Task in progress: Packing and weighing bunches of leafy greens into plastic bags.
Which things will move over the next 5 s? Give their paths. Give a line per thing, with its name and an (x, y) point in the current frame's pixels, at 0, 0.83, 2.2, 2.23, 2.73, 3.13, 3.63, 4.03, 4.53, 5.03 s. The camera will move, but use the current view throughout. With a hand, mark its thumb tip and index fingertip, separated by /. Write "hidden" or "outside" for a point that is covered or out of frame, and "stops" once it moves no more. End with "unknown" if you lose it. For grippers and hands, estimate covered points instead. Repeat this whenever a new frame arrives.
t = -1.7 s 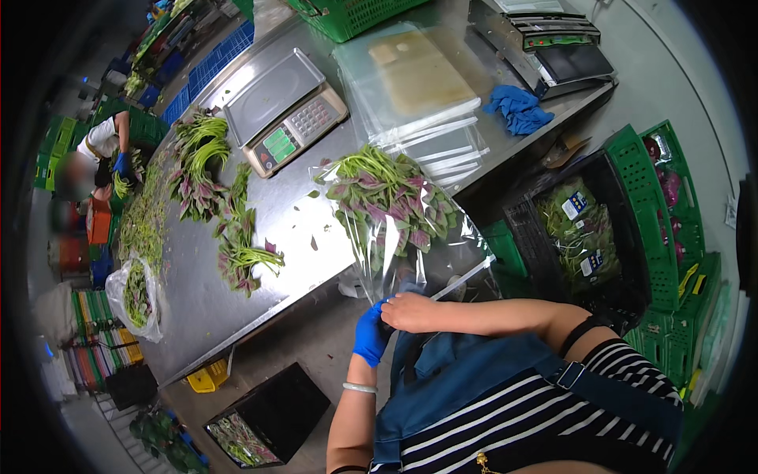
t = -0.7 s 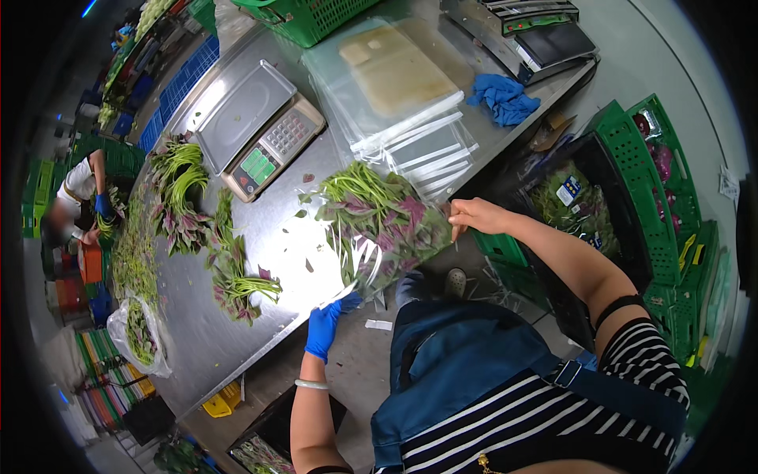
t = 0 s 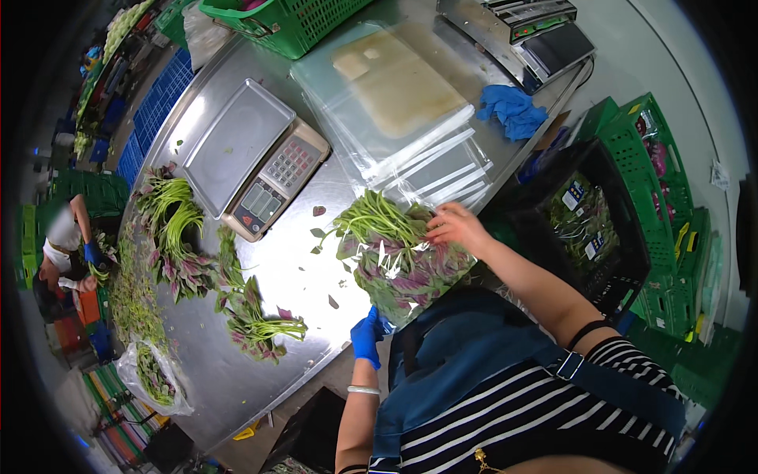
clear bag packed with leafy greens: (397, 255) (577, 214) hidden hidden hidden hidden hidden hidden hidden hidden
small bunch of amaranth greens: (258, 328) hidden (260, 329) (259, 334) (218, 350) (196, 326) (183, 282) (170, 310) (229, 371) (201, 370)
large bunch of amaranth greens: (166, 196) (166, 196) (166, 196) (166, 196) (166, 196) (166, 196) (163, 200) (172, 234) (160, 223) (221, 126)
bunch of amaranth greens with curved stems: (181, 251) (181, 251) (181, 251) (181, 251) (181, 251) (181, 251) (181, 251) (178, 279) (219, 318) (219, 318)
left hand: (371, 309)/(379, 319) (436, 233)/(450, 238) (283, 319)/(285, 328) (286, 317)/(286, 330) (257, 317)/(253, 320) (226, 341)/(231, 337) (190, 241)/(195, 235) (185, 278)/(188, 270) (251, 359)/(254, 342) (225, 348)/(229, 335)
right hand: (440, 217)/(432, 215) (602, 234)/(599, 216) (478, 246)/(478, 238) (454, 260)/(453, 251) (274, 283)/(269, 276) (206, 231)/(201, 224) (185, 199)/(179, 177) (197, 246)/(194, 231) (187, 233)/(184, 215) (243, 148)/(247, 119)

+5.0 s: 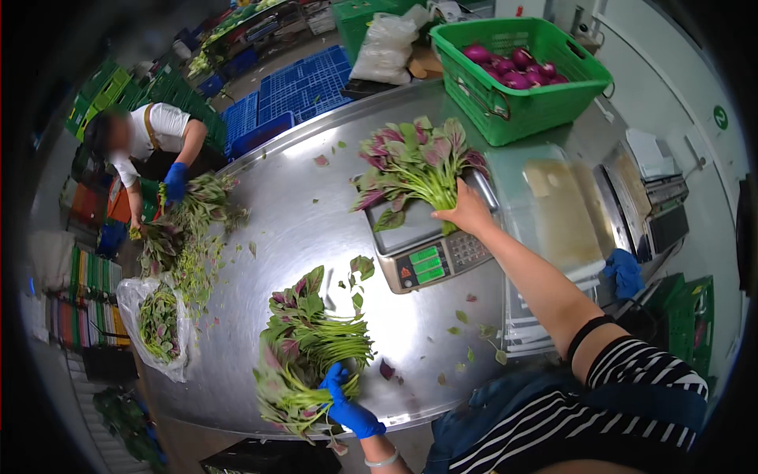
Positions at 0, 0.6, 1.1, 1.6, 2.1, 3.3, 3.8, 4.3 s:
small bunch of amaranth greens: (296, 397) (415, 336) (405, 334) (407, 322) (415, 337) (419, 345) stops
large bunch of amaranth greens: (420, 169) (418, 175) (418, 175) (418, 175) (418, 175) (418, 175) (418, 175) (447, 153)
yellowish translucent wrapping sheet: (561, 216) (561, 216) (561, 216) (561, 216) (561, 216) (561, 215) (550, 250) (568, 235)
loose amaranth sprig: hidden hidden (420, 318) (413, 310) (413, 261) hidden hidden hidden
left hand: (329, 383)/(335, 371) (431, 348)/(440, 339) (427, 349)/(430, 341) (425, 354)/(427, 343) (434, 361)/(432, 350) (403, 386)/(395, 377) (370, 217)/(380, 221) (436, 171)/(420, 163)
right hand: (441, 208)/(458, 184) (443, 355)/(443, 348) (445, 342)/(448, 339) (439, 335)/(440, 331) (431, 289)/(428, 299) (543, 253)/(547, 239) (502, 243)/(500, 224) (462, 193)/(468, 171)

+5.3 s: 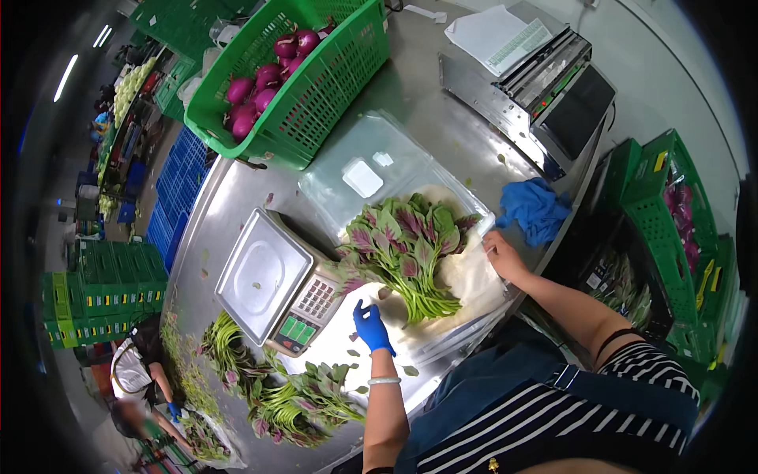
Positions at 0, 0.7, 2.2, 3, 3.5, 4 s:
large bunch of amaranth greens: (405, 255) (438, 274) (449, 284) (519, 307) (465, 269) (475, 257)
yellowish translucent wrapping sheet: (450, 278) (440, 334) (432, 308) (509, 301) (453, 269) (459, 256)
clear self-seal plastic bag: (397, 178) (397, 178) (397, 178) (413, 198) (416, 236) (428, 235)
left hand: (373, 306)/(364, 299) (405, 313)/(396, 299) (427, 337)/(417, 313) (428, 243)/(430, 244) (453, 282)/(453, 278) (447, 307)/(445, 282)
right hand: (489, 253)/(488, 241) (430, 329)/(432, 327) (445, 327)/(408, 309) (531, 300)/(523, 301) (462, 261)/(451, 258) (478, 261)/(472, 251)

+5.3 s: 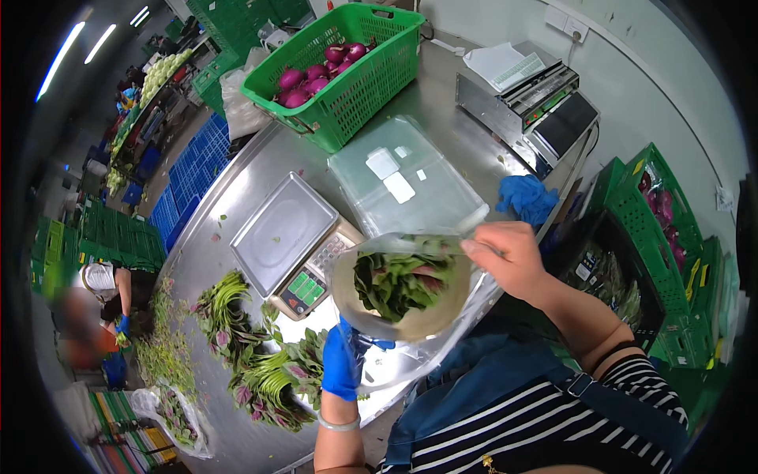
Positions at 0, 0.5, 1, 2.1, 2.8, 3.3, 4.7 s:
large bunch of amaranth greens: (400, 282) (427, 295) (430, 296) (436, 319) (436, 321) (433, 315) (423, 319)
yellowish translucent wrapping sheet: (400, 310) (452, 294) (519, 68) (450, 174) stops
clear self-seal plastic bag: (409, 302) (441, 310) (440, 313) (450, 336) (450, 335) (444, 330) (427, 329)
left hand: (351, 317)/(373, 319) (381, 325)/(408, 342) (389, 334)/(418, 353) (438, 391)/(449, 385) (443, 406)/(451, 399) (433, 407)/(443, 398) (399, 364)/(411, 374)
right hand: (466, 247)/(481, 256) (431, 358)/(444, 346) (587, 192)/(581, 180) (505, 334)/(497, 329) (458, 417)/(457, 412) (561, 371)/(558, 367) (458, 302)/(445, 301)

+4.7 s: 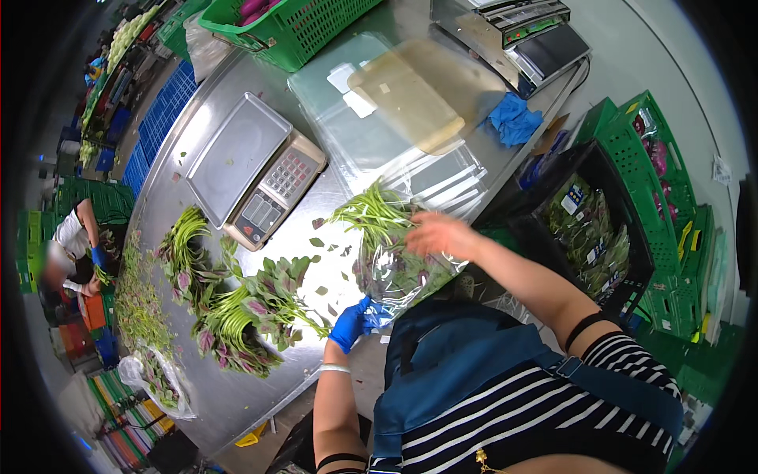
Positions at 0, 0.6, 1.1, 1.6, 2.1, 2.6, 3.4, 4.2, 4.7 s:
small bunch of amaranth greens: (282, 296) (282, 296) (282, 296) (282, 296) (282, 296) (282, 296) (275, 303) (173, 372) (159, 339)
large bunch of amaranth greens: (388, 243) (380, 235) (564, 202) (627, 252) (598, 280) (592, 260) hidden hidden hidden
thick bunch of amaranth greens: (187, 255) (187, 255) (187, 255) (187, 255) (187, 255) (187, 255) (187, 255) (184, 266) (161, 235)
clear self-seal plastic bag: (393, 255) (382, 241) (564, 202) (627, 252) (598, 280) (592, 260) hidden hidden hidden
left hand: (365, 297)/(379, 308) (346, 286)/(358, 288) (346, 214)/(359, 209) (501, 224)/(499, 230) (501, 233)/(496, 237) (479, 271)/(473, 266) (317, 315)/(314, 317) (208, 360)/(208, 355) (187, 329)/(187, 325)
right hand: (426, 222)/(413, 222) (418, 275)/(401, 265) (592, 218)/(588, 202) (640, 277)/(638, 275) (599, 301)/(618, 283) (586, 302)/(594, 276) (334, 320)/(327, 316) (199, 242)/(171, 223) (174, 214)/(168, 197)

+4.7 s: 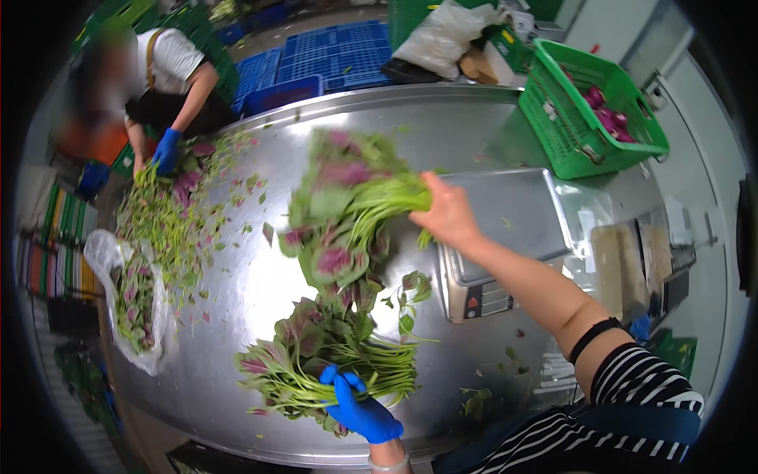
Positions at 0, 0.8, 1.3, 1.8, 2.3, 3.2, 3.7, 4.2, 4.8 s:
small bunch of amaranth greens: (290, 379) (477, 212) (487, 221) (485, 212) (479, 215) (394, 392) (423, 373) (452, 367) (452, 367)
thick bunch of amaranth greens: (349, 207) (515, 197) (515, 197) (515, 197) (511, 195) (519, 202) (516, 194) (517, 196) (507, 192)
yellowish translucent wrapping sheet: (622, 261) (622, 261) (604, 272) (606, 292) (599, 288) stops
left hand: (339, 379)/(334, 368) (484, 264)/(467, 243) (498, 223)/(486, 217) (524, 296)/(518, 303) (490, 232)/(485, 230) (455, 387)/(453, 378) (451, 414)/(438, 411) (492, 270)/(485, 256) (500, 234)/(493, 218)
right hand: (412, 213)/(418, 184) (546, 270)/(567, 244) (592, 303)/(596, 295) (570, 324)/(573, 308) (516, 237)/(523, 232) (535, 299)/(536, 294) (523, 218)/(528, 213) (527, 216)/(528, 209) (515, 232)/(520, 228)

